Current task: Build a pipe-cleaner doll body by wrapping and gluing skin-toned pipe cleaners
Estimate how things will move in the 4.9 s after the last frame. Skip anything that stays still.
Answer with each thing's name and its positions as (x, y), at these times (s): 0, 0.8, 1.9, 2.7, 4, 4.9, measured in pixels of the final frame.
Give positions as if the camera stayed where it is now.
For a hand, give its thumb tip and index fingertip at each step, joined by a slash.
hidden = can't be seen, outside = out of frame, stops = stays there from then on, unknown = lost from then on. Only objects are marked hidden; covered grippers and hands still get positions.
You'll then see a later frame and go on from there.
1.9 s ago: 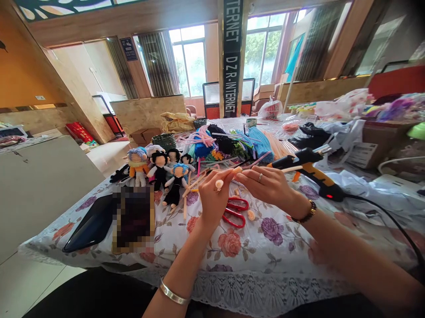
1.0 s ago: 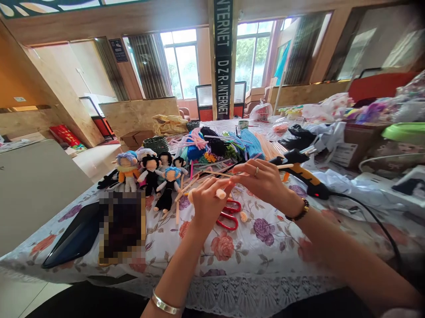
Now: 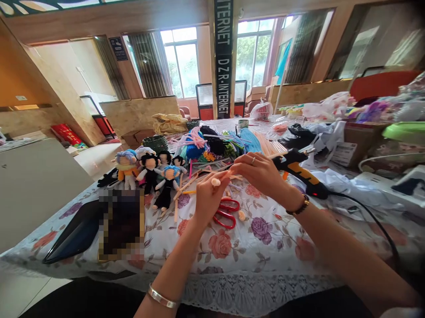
skin-toned pipe-cleaner doll body: (216, 182) (207, 183) (206, 188) (207, 186) (207, 190) (210, 197)
left hand: (230, 179)/(231, 174) (221, 176)/(224, 171) (218, 181)/(220, 175) (219, 177)/(221, 175) (213, 182)/(217, 174) (230, 196)/(226, 179)
right hand: (234, 171)/(232, 171) (229, 178)/(225, 178) (223, 179)/(221, 182) (233, 177)/(226, 179) (229, 180)/(222, 181) (233, 178)/(230, 181)

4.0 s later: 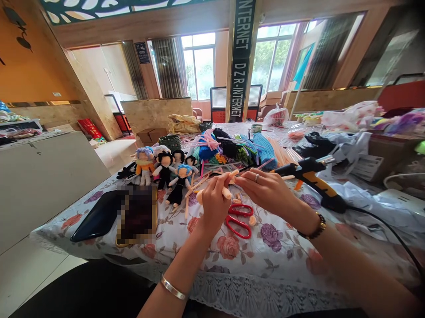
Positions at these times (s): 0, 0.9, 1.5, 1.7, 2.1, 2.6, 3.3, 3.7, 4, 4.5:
skin-toned pipe-cleaner doll body: (220, 190) (224, 196) (250, 166) (249, 170) (244, 176) (241, 185) (226, 191) stops
left hand: (226, 183)/(231, 175) (243, 198)/(241, 181) (199, 168)/(218, 148) (208, 170)/(217, 147) (197, 170)/(219, 146) (195, 164)/(219, 156) (240, 179)/(241, 173) (241, 180)/(242, 180) (239, 187)/(245, 184) (236, 186)/(244, 183)
right hand: (243, 182)/(236, 183) (248, 181)/(245, 183) (283, 152)/(276, 154) (277, 152)/(275, 155) (271, 156)/(268, 160) (270, 161)/(265, 164) (247, 172)/(243, 175) (249, 174)/(243, 180) (247, 176)/(245, 179) (247, 178)/(245, 183)

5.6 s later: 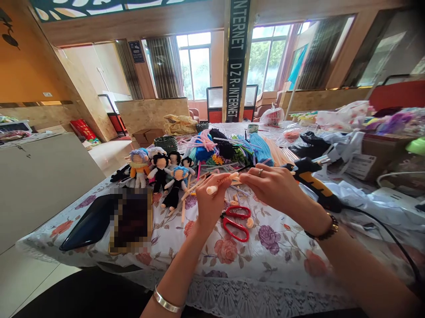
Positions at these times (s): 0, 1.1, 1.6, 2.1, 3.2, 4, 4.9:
skin-toned pipe-cleaner doll body: (216, 187) (220, 201) (217, 199) (214, 193) (218, 200) stops
left hand: (230, 180)/(231, 176) (234, 197)/(245, 190) (230, 192)/(240, 181) (226, 181)/(231, 176) (235, 192)/(241, 186) (236, 190)/(238, 186) (235, 189)/(239, 181)
right hand: (249, 178)/(244, 183) (244, 181)/(245, 184) (240, 184)/(244, 196) (238, 186)/(242, 195) (245, 178)/(244, 182) (246, 183)/(242, 189) (238, 183)/(243, 194)

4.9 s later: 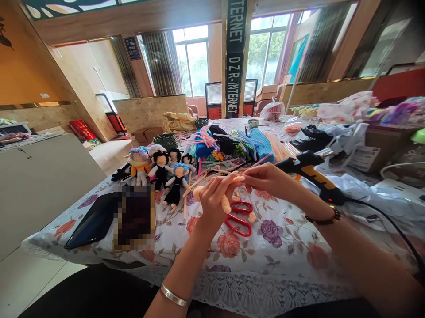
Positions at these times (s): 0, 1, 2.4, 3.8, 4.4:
left hand: (237, 184)/(240, 176) (229, 179)/(234, 174) (237, 187)/(244, 185) (238, 181)/(241, 184) (238, 180)/(238, 179)
right hand: (239, 178)/(244, 190) (239, 184)/(243, 197) (243, 176)/(245, 177) (243, 171)/(245, 175) (238, 175)/(239, 182)

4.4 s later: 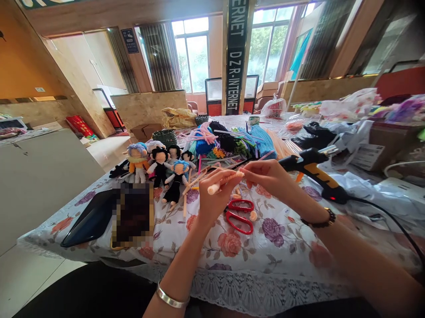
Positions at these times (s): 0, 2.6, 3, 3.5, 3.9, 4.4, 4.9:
skin-toned pipe-cleaner doll body: (217, 185) (210, 175) (207, 181) stops
black and orange hot glue gun: (313, 167) hidden (286, 159) (281, 161) stops
left hand: (241, 177)/(240, 177) (223, 167)/(227, 163) (222, 170)/(226, 165) stops

